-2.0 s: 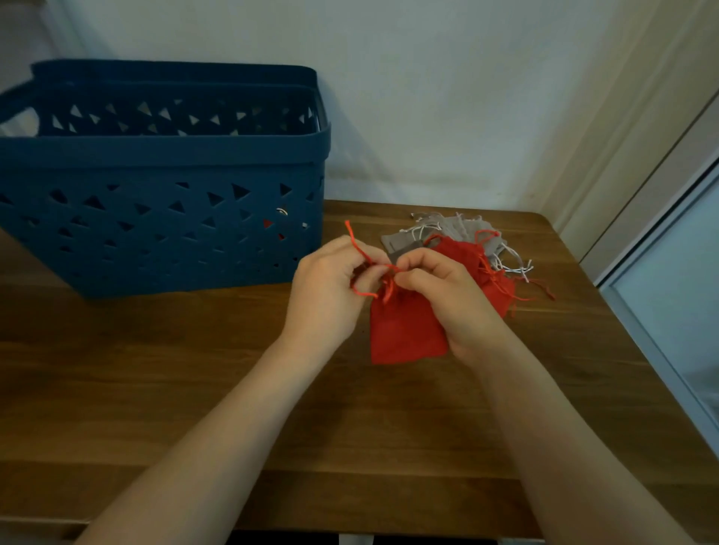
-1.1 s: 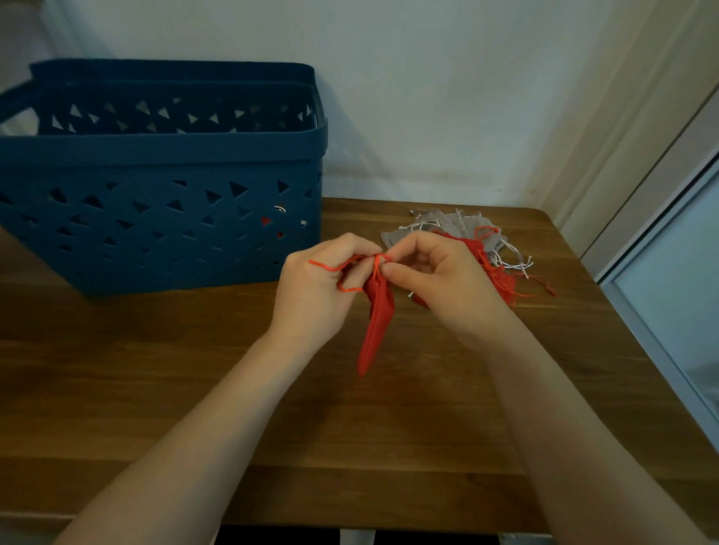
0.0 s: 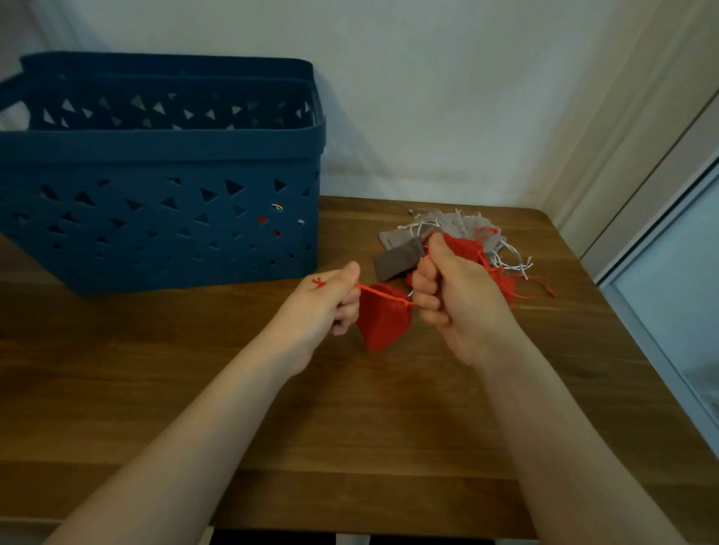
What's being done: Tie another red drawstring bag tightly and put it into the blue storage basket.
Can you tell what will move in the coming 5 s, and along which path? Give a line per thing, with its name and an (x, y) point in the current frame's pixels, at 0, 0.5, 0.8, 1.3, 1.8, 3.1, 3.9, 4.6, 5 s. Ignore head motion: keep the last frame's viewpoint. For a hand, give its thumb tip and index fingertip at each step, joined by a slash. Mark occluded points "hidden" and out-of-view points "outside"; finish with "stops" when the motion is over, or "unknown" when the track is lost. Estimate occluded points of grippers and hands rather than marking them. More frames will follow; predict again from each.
red drawstring bag: (383, 318) (367, 335) (374, 335) (375, 321) (386, 340) (385, 291) (383, 287) (384, 296) (380, 300)
left hand: (359, 263)/(350, 305) (385, 248)/(383, 264) (394, 280)/(400, 291) (365, 262)/(366, 284) (401, 285)/(392, 314) (372, 267)/(389, 275) (376, 278)/(385, 278) (377, 268)/(376, 266) (386, 264)/(387, 248)
right hand: (428, 234)/(426, 272) (379, 271)/(375, 297) (395, 253)/(381, 269) (426, 250)/(417, 281) (386, 228)/(395, 267) (388, 267)/(386, 272) (389, 283)/(391, 281) (392, 259)/(380, 280) (394, 260)/(381, 264)

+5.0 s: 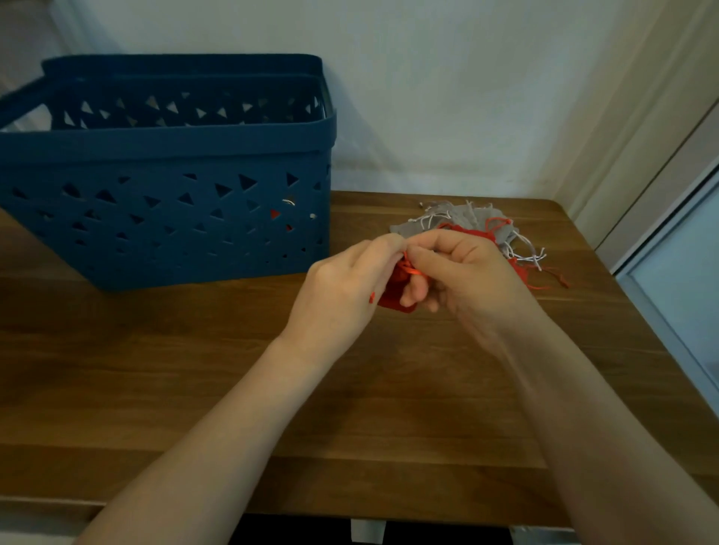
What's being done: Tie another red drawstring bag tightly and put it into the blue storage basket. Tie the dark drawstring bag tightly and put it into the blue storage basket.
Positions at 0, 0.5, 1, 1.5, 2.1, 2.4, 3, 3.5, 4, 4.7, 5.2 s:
red drawstring bag: (393, 290) (392, 301) (382, 303) (388, 287) (394, 286) (373, 251) (376, 239) (365, 256) (367, 198) hidden hidden
left hand: (398, 255)/(399, 239) (397, 255)/(400, 244) (389, 248)/(391, 244) (388, 250)/(387, 248) (394, 241)/(405, 249) (388, 233)/(401, 237) (410, 250)/(407, 284) (420, 269)/(415, 308) (374, 182)/(370, 154) (271, 44)/(264, 53) (418, 197)/(426, 199)
right hand: (406, 250)/(393, 255) (402, 259)/(396, 264) (394, 254)/(388, 268) (398, 247)/(394, 260) (402, 234)/(397, 240) (396, 231)/(383, 216) (429, 234)/(421, 239) (416, 246)/(409, 253) (403, 147)/(395, 155) (399, 138)/(380, 134) (444, 222)/(439, 232)

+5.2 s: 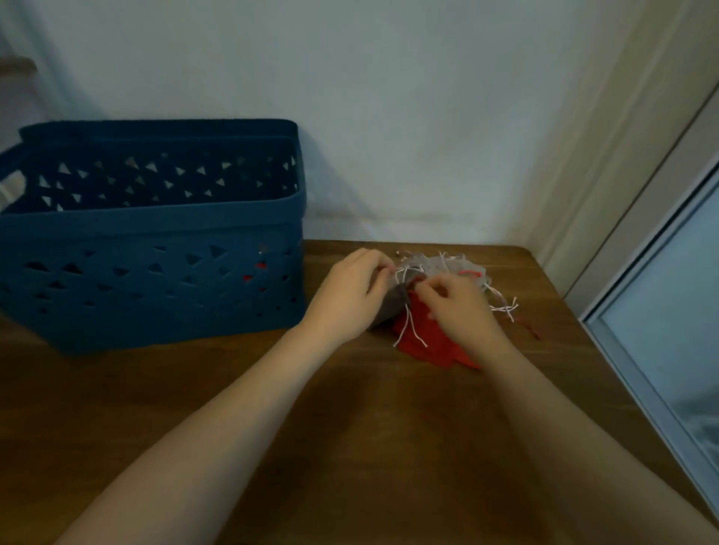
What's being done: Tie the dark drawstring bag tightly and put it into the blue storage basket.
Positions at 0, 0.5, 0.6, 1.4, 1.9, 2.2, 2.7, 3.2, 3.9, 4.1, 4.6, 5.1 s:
dark gray drawstring bag: (390, 306) (390, 306) (381, 315) (370, 325) (370, 354) (382, 340) (364, 361) (370, 366) (380, 373) (386, 389) (381, 365) (376, 349)
left hand: (388, 262)/(397, 262) (361, 301)/(399, 272) (362, 310)/(405, 276) (338, 307)/(332, 343) (309, 302)/(305, 325) (350, 299)/(371, 314) (353, 293)/(356, 276) (384, 327)/(398, 337) (382, 333)/(384, 361) (395, 349)/(402, 375) (376, 336)/(387, 365) (380, 338)/(393, 348)
right hand: (416, 281)/(412, 289) (390, 306)/(392, 308) (390, 317)/(392, 316) (422, 305)/(424, 329) (434, 299)/(435, 325) (391, 309)/(372, 321) (370, 325)/(359, 337) (383, 312)/(366, 324) (393, 304)/(386, 322) (371, 311)/(370, 324) (378, 334)/(375, 338) (382, 328)/(378, 340)

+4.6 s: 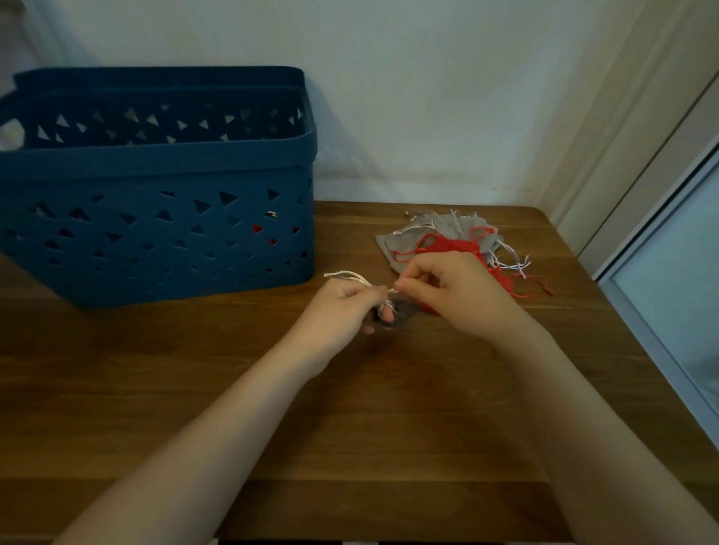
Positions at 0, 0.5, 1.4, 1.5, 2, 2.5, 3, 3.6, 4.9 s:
dark gray drawstring bag: (393, 316) (388, 298) (389, 313) (388, 314) (391, 305) (378, 341) (362, 330) (360, 329) (385, 317)
left hand: (388, 285)/(400, 313) (393, 285)/(406, 296) (375, 283)/(382, 278) (375, 281)/(385, 275) (388, 275)/(391, 271) (379, 281)/(392, 293) (354, 271)/(368, 276) (352, 269)/(366, 270) (366, 252)/(379, 264)
right hand: (391, 282)/(388, 286) (397, 273)/(392, 286) (389, 296)/(385, 295) (389, 299)/(385, 298) (394, 287)/(382, 283) (402, 279)/(398, 279) (451, 272)/(465, 284) (382, 299)/(384, 316) (388, 283)/(376, 291)

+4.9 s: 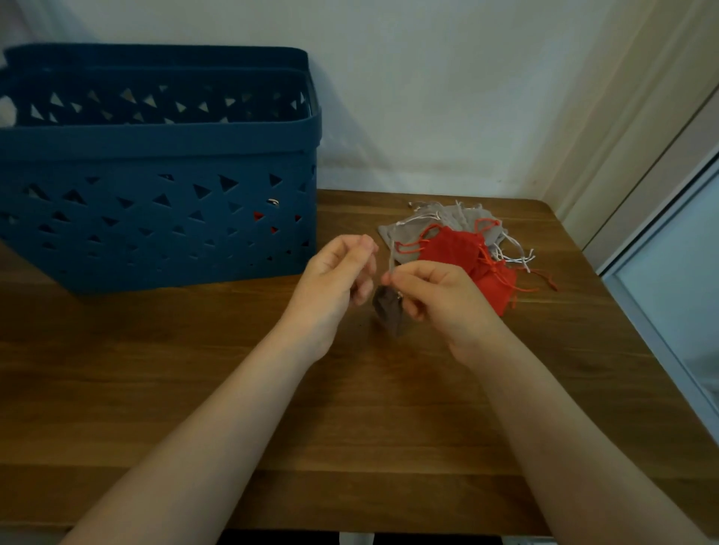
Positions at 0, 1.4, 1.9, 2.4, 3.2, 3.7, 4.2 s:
dark gray drawstring bag: (388, 309) (408, 237) (398, 235) (397, 230) (396, 243) (396, 245) (396, 237)
left hand: (370, 242)/(383, 255) (408, 211)/(405, 236) (400, 198)/(412, 223) (383, 194)/(391, 219) (402, 215)/(405, 217) (394, 210)/(399, 214) (393, 204)/(399, 204)
right hand: (391, 274)/(379, 282) (404, 198)/(393, 188) (397, 194)/(392, 155) (406, 196)/(392, 195) (403, 205)/(397, 207) (399, 209)/(392, 207) (400, 213)/(393, 221)

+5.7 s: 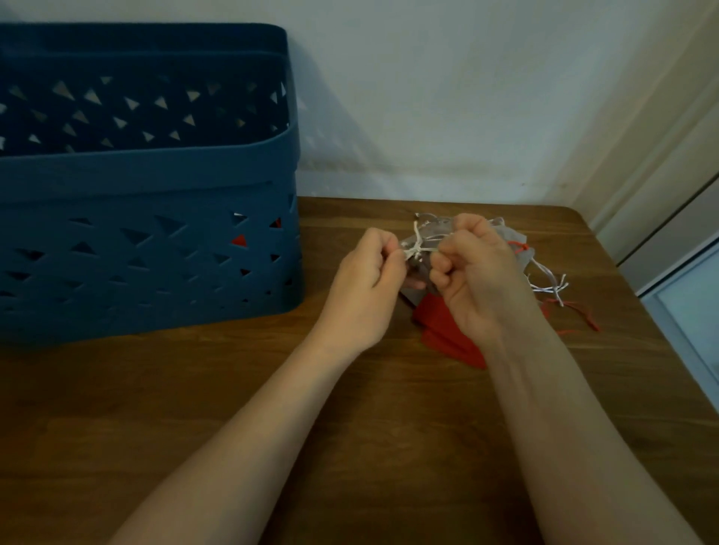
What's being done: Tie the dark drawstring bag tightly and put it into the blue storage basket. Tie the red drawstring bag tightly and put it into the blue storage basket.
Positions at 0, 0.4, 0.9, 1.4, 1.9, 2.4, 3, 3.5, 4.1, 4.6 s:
dark gray drawstring bag: (418, 271) (411, 269) (228, 101) hidden hidden hidden hidden hidden hidden hidden
red drawstring bag: (436, 312) (436, 312) (436, 312) (436, 312) (436, 312) (464, 305) (452, 277) (406, 306) (427, 281) (415, 285)
left hand: (399, 245)/(404, 260) (393, 245)/(401, 262) (145, 57)/(103, 65) (25, 61)/outside (401, 221)/(416, 211) (442, 268)/(461, 260) (415, 230)/(435, 212) (388, 242)/(387, 278) (359, 211)/(349, 259) (347, 206)/(360, 228)
right hand: (436, 252)/(455, 227) (435, 251)/(453, 230) (194, 113)/(142, 50) (153, 48)/(149, 60) (489, 228)/(463, 217) (476, 289)/(487, 257) (446, 247)/(460, 240) (431, 275)/(457, 300) (505, 213)/(503, 241) (468, 231)/(467, 262)

